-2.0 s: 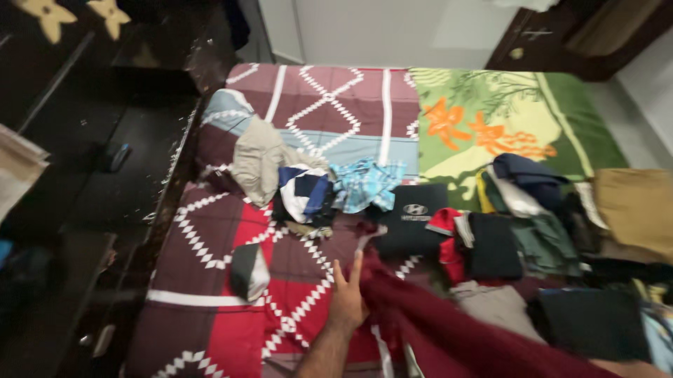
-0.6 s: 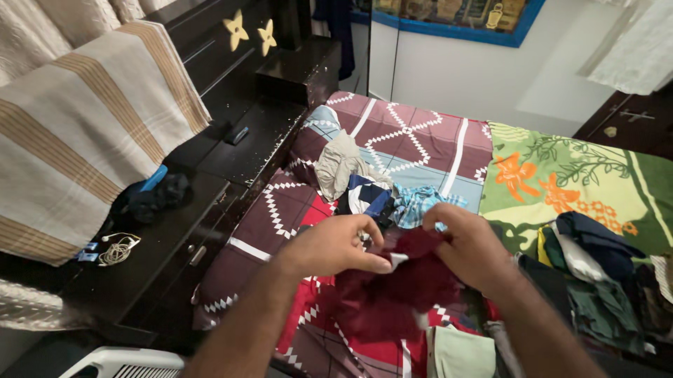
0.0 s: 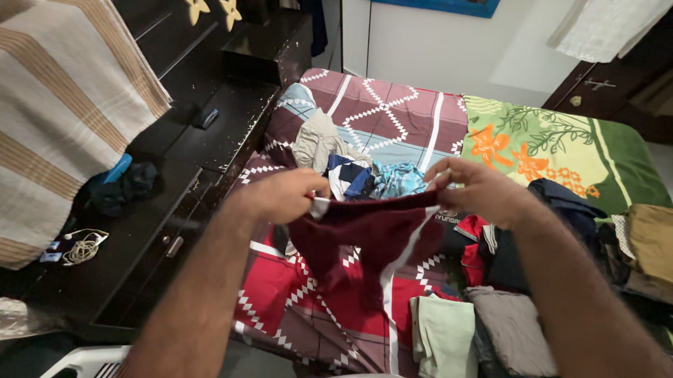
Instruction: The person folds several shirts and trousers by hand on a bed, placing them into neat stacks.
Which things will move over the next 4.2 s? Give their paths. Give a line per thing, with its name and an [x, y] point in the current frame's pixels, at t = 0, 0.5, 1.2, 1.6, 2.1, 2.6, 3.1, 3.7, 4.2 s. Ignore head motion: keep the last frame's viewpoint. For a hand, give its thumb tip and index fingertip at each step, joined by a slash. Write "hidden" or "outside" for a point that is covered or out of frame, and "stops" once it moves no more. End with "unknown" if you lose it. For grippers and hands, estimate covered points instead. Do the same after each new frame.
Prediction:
maroon shorts with white stripe: [366, 242] [370, 222] [417, 168] [397, 188] [376, 220] [376, 235] [409, 234] [414, 250] [417, 226]
left hand: [304, 199]/[311, 193] [330, 181]/[343, 188] [328, 96]/[324, 80] [335, 153]/[351, 142] [371, 172]/[380, 160] [381, 195]/[381, 188] [394, 235]/[395, 220] [405, 226]/[397, 210] [399, 178]/[428, 148]
right hand: [447, 200]/[434, 184] [485, 197]/[454, 195] [542, 128]/[551, 101] [498, 157]/[492, 146] [463, 176]/[449, 167] [452, 199]/[430, 187] [462, 233]/[459, 208] [471, 244]/[481, 226] [482, 211]/[511, 205]

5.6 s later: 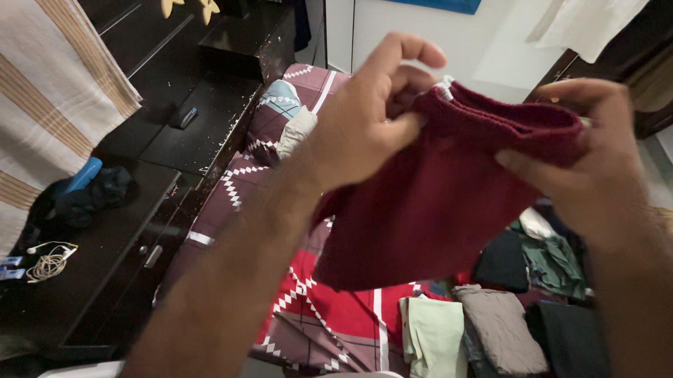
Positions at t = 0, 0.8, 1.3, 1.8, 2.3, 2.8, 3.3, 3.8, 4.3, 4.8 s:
maroon shorts with white stripe: [436, 194] [467, 153] [379, 271] [366, 255] [341, 291] [352, 251] [394, 250] [380, 285] [376, 261] [409, 287]
left hand: [424, 117]/[432, 76] [369, 126]/[389, 130] [327, 237]/[348, 232] [343, 254]/[365, 249] [321, 294]/[328, 273] [305, 260]/[308, 245] [344, 265]/[329, 239] [351, 263]/[345, 232] [341, 261]/[316, 232] [373, 260]/[370, 264]
right hand: [505, 154]/[537, 109] [569, 141]/[512, 114] [431, 262]/[417, 251] [426, 276]/[434, 263] [388, 277]/[381, 269] [429, 231]/[416, 224] [431, 238]/[444, 216] [424, 270]/[430, 240] [421, 287]/[415, 264] [439, 266]/[443, 254]

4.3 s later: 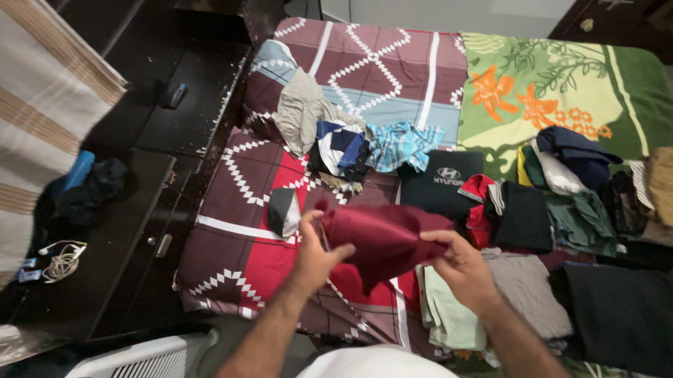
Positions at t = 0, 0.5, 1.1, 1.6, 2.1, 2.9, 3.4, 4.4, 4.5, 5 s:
maroon shorts with white stripe: [384, 239] [420, 266] [381, 229] [385, 232] [379, 225] [391, 235] [412, 254] [365, 241] stops
left hand: [346, 242]/[318, 213] [380, 238]/[377, 242] [381, 200]/[363, 202] [339, 192]/[328, 200] [320, 182]/[310, 192] [330, 225]/[332, 187] [345, 243]/[343, 234] [349, 297]/[354, 269] [343, 300]/[353, 272] [346, 277]/[351, 273]
right hand: [433, 263]/[426, 239] [452, 244]/[457, 230] [442, 228]/[416, 230] [440, 218]/[429, 208] [452, 207]/[430, 202] [453, 231]/[472, 200] [483, 273]/[485, 253] [375, 299]/[367, 275] [381, 298]/[370, 275] [387, 293]/[376, 276]

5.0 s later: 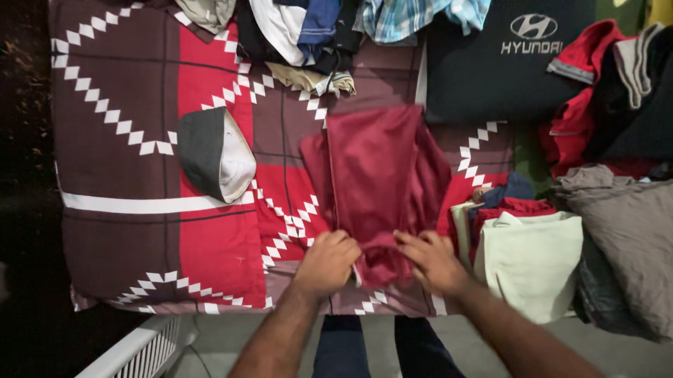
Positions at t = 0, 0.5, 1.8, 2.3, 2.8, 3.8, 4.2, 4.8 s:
maroon shorts with white stripe: [375, 191] [379, 213] [381, 219] [378, 216] [384, 208] [380, 210] [372, 205] [384, 241]
left hand: [348, 263]/[355, 252] [349, 261]/[352, 252] [349, 235]/[334, 232] [353, 163]/[343, 165] [343, 136]/[345, 140] [365, 246]/[351, 238] [339, 268]/[370, 240] [354, 282]/[354, 273]
right hand: [415, 270]/[396, 246] [411, 273]/[409, 255] [398, 236]/[414, 236] [407, 159]/[414, 165] [427, 120]/[442, 122] [395, 256]/[405, 236] [413, 274]/[388, 250] [416, 295]/[413, 271]

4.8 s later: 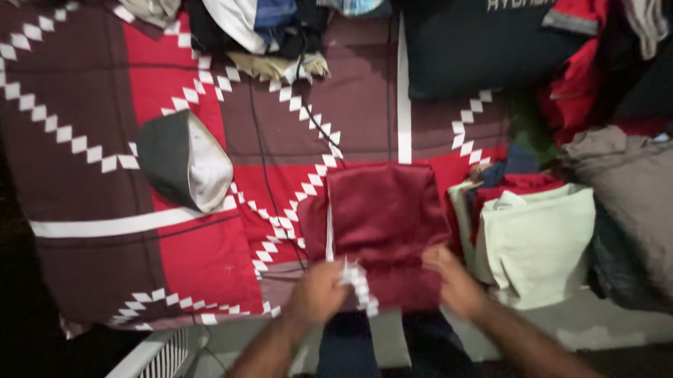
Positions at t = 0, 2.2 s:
maroon shorts with white stripe: [379, 233] outside
left hand: [349, 281]/[349, 271] outside

